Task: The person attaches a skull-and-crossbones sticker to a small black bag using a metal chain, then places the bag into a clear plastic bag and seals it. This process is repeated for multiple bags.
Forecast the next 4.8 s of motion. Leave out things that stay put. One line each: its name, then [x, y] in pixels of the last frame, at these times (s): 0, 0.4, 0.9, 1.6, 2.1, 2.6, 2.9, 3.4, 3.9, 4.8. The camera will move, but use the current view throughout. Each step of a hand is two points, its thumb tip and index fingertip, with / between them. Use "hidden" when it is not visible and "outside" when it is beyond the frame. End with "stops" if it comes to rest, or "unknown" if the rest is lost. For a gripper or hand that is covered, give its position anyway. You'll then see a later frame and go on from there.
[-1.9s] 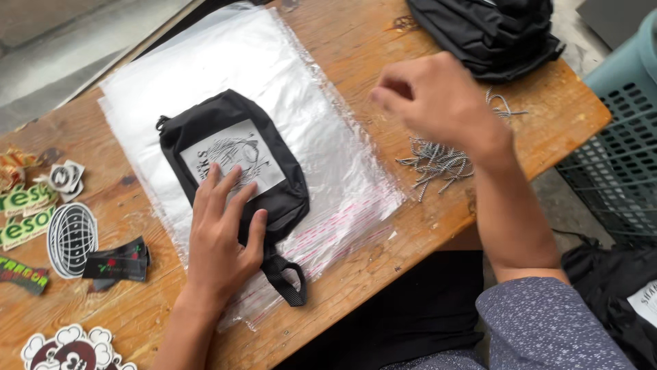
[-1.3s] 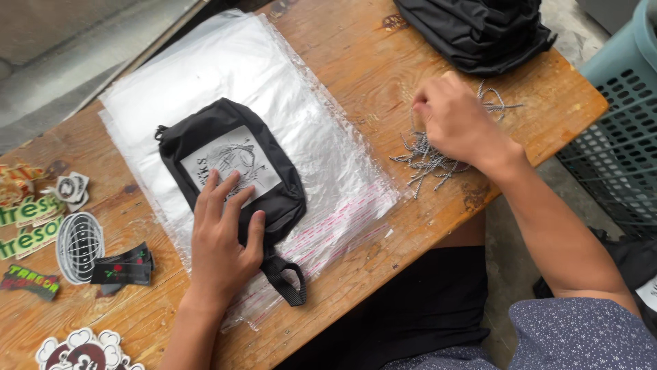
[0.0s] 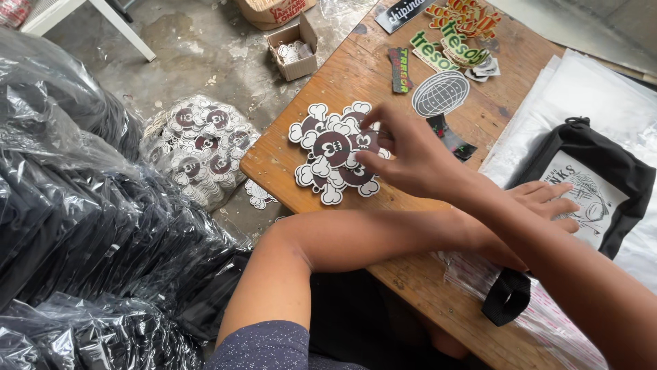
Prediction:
black pouch with white printed patch: [580, 200] [582, 203] [583, 216] [600, 218] stops
skull-and-crossbones tag: [332, 148] [329, 151] [555, 172] [610, 237] [590, 239] [591, 244] [594, 246] [602, 242] [597, 255] [609, 257]
metal ball chain: hidden hidden [592, 225] [624, 256] [649, 240] [634, 248] [637, 252] [638, 265] [633, 265] outside
left hand: [549, 256]/[570, 222] [553, 259]/[567, 236] [569, 250]/[571, 233] [594, 235]/[588, 243] [581, 237]/[567, 242] [584, 245]/[569, 250] [589, 248]/[572, 252] [591, 249]/[577, 253] [591, 261]/[576, 253] [571, 256]/[597, 249]
right hand: [364, 159]/[364, 128] [335, 168]/[344, 123] [606, 169]/[594, 174] [645, 260]/[636, 259] [652, 241]/outside [640, 250]/[641, 248] [632, 248]/[636, 246] [626, 259]/[630, 238] [630, 265]/[617, 256] outside

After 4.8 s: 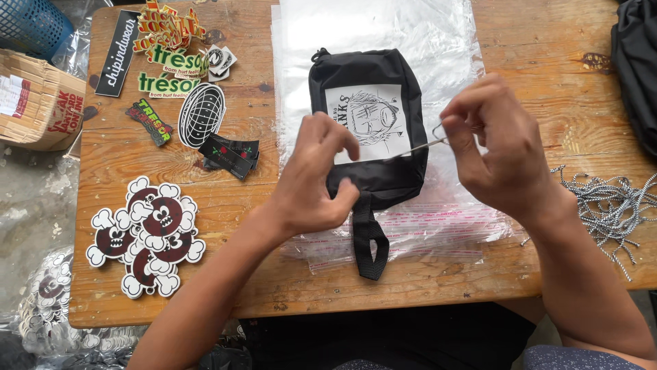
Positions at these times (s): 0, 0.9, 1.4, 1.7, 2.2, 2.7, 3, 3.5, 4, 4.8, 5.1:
skull-and-crossbones tag: [376, 161] [407, 181] [416, 190] [408, 174] [400, 169] [394, 164] [392, 163] [386, 164] [390, 162] [390, 169] [388, 163]
metal ball chain: [423, 144] [397, 178] [383, 188] [386, 176] [384, 162] [402, 162] [390, 156] [372, 146] [367, 149] [366, 152] [374, 162]
left hand: [348, 186]/[357, 166] [348, 216]/[370, 211] [367, 169]/[343, 198] [378, 167]/[376, 175] [360, 165]/[360, 174] [360, 146]/[354, 155] [367, 154]/[371, 152] [357, 144]/[364, 136] [365, 150]/[361, 139] [363, 152]/[361, 147] [369, 156]/[363, 150]
right hand: [451, 116]/[457, 114] [399, 171]/[399, 165] [391, 177]/[390, 177] [382, 169]/[378, 171] [403, 156]/[397, 148] [421, 153]/[425, 142] [399, 153]/[402, 140] [383, 128]/[371, 116] [370, 145]/[367, 136] [369, 159]/[365, 150] [379, 156]/[370, 155]

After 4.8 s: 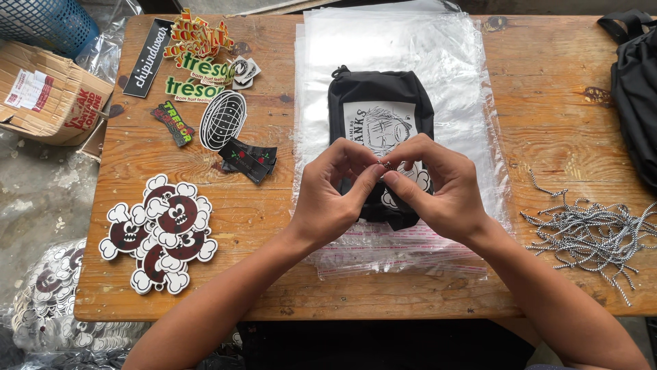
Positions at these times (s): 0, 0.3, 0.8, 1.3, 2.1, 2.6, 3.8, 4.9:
skull-and-crossbones tag: [404, 183] [403, 177] [401, 169] [400, 167] [403, 166] [398, 173] [398, 167] [396, 172]
metal ball chain: [383, 165] [390, 176] [395, 178] [390, 178] [392, 179] [393, 181] [386, 183] [388, 174]
left hand: [380, 166]/[378, 160] [385, 170]/[380, 163] [383, 173]/[391, 164] [384, 179]/[391, 179] [387, 173]/[393, 175] [389, 179]/[400, 183] [386, 180]/[390, 179] [386, 172]/[389, 172]
right hand: [386, 172]/[382, 164] [396, 170]/[388, 168] [406, 163]/[404, 168] [400, 165]/[398, 174] [396, 175]/[396, 182] [400, 175]/[394, 181] [391, 177]/[395, 194] [395, 171]/[393, 173]

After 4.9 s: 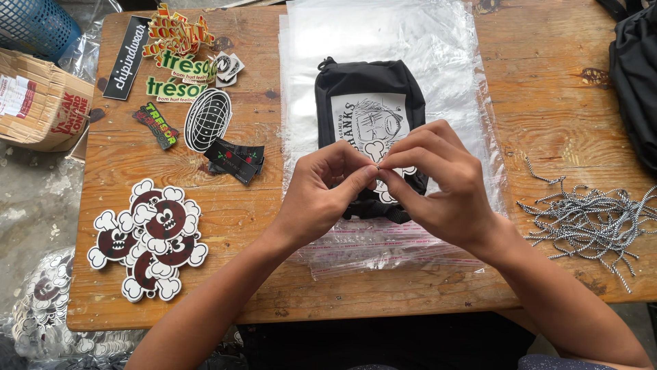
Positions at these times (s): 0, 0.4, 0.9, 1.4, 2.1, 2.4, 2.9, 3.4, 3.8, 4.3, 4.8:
black pouch with white printed patch: [371, 136] [371, 136] [371, 136] [371, 136] [371, 136] [371, 136] [370, 138] [372, 139] [372, 138] [362, 117] [380, 138]
skull-and-crossbones tag: [386, 168] [387, 171] [388, 169] [391, 166] [394, 166] [401, 157] [361, 135] [367, 154] [366, 155] [356, 139] [382, 164]
metal ball chain: [378, 170] [382, 163] [379, 166] [384, 182] [383, 185] [381, 168] [366, 171] [377, 193] [367, 191] [365, 183] [386, 220]
left hand: [375, 167]/[378, 168] [373, 169]/[377, 168] [371, 167]/[375, 163] [374, 175]/[378, 175] [372, 176]/[378, 173] [372, 173]/[377, 170] [335, 164]/[337, 147] [368, 195]/[367, 195] [350, 155]/[341, 138] [335, 125]/[317, 110] [365, 154]/[362, 145]
right hand: [384, 167]/[382, 169] [391, 157]/[391, 155] [387, 158]/[385, 153] [400, 153]/[386, 167] [396, 165]/[392, 135] [405, 161]/[405, 150] [409, 133]/[383, 114] [388, 190]/[399, 203] [408, 155]/[428, 159] [428, 121]/[436, 125] [398, 182]/[406, 148]

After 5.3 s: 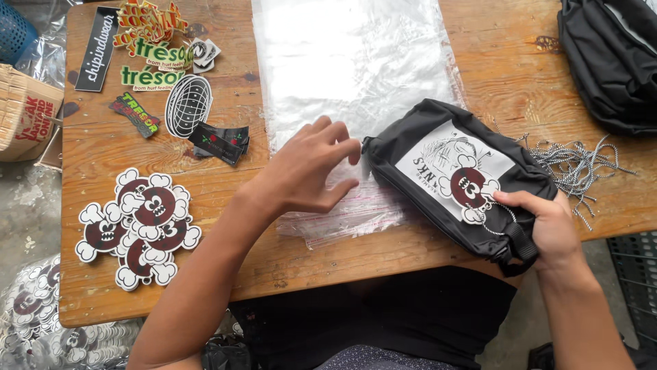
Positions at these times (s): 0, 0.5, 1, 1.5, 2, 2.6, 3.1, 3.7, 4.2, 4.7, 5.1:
black pouch with white printed patch: [459, 180] [477, 176] [452, 251] [436, 185] [400, 134] [396, 85] [398, 92] [408, 96] [408, 96] [395, 93] [393, 94]
skull-and-crossbones tag: [470, 188] [483, 187] [477, 257] [427, 195] [402, 144] [390, 84] [392, 88] [408, 106] [408, 106] [396, 113] [392, 115]
metal ball chain: [499, 220] [514, 216] [515, 287] [451, 233] [414, 181] hidden hidden [401, 137] stops
clear plastic bag: [361, 113] [360, 112] [373, 120] [371, 123] [384, 124] [413, 119] [381, 122] [406, 129] [406, 129] [392, 123] [393, 123]
left hand: [357, 183]/[350, 165] [356, 168]/[350, 168] [368, 144]/[363, 152] [390, 158]/[385, 163] [419, 171]/[412, 173] [426, 190]/[417, 192] [308, 227]/[330, 188] [334, 227]/[324, 203] [404, 137]/[387, 87] [389, 131]/[370, 85] [387, 132]/[369, 86]
right hand: [497, 194]/[498, 172] [514, 191]/[525, 164] [503, 252]/[490, 222] [462, 203]/[459, 180] [441, 167]/[425, 144] [444, 113]/[421, 103] [446, 125]/[409, 132] [420, 219]/[432, 173] [428, 138]/[438, 107] [382, 98]/[406, 47] [374, 100]/[398, 45]

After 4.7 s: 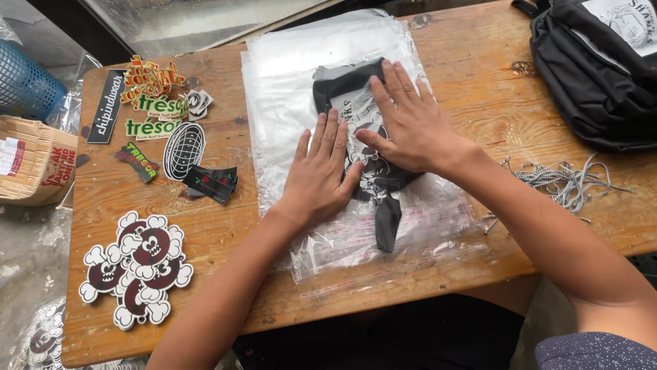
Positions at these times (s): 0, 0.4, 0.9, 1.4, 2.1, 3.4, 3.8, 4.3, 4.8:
clear plastic bag: [370, 156] [371, 155] [360, 155] [365, 146] [354, 156] [375, 155] [372, 155] [367, 149] [365, 148]
black sticker with red roses: [209, 183] [209, 183] [209, 183] [196, 177] [241, 164] [427, 267] [389, 224] hidden hidden
left hand: [363, 164]/[345, 123] [363, 166]/[345, 123] [362, 162]/[340, 118] [368, 169]/[350, 126] [355, 163]/[342, 151] [370, 249]/[367, 235] [374, 191]/[367, 201] [376, 199]/[377, 203] [381, 205]/[380, 208]
right hand: [354, 135]/[376, 86] [349, 137]/[371, 84] [329, 121]/[339, 88] [197, 194]/[191, 156] [252, 143]/[248, 136] [464, 289]/[455, 264] [396, 293]/[401, 215] [370, 207]/[401, 162] [360, 205]/[368, 169]

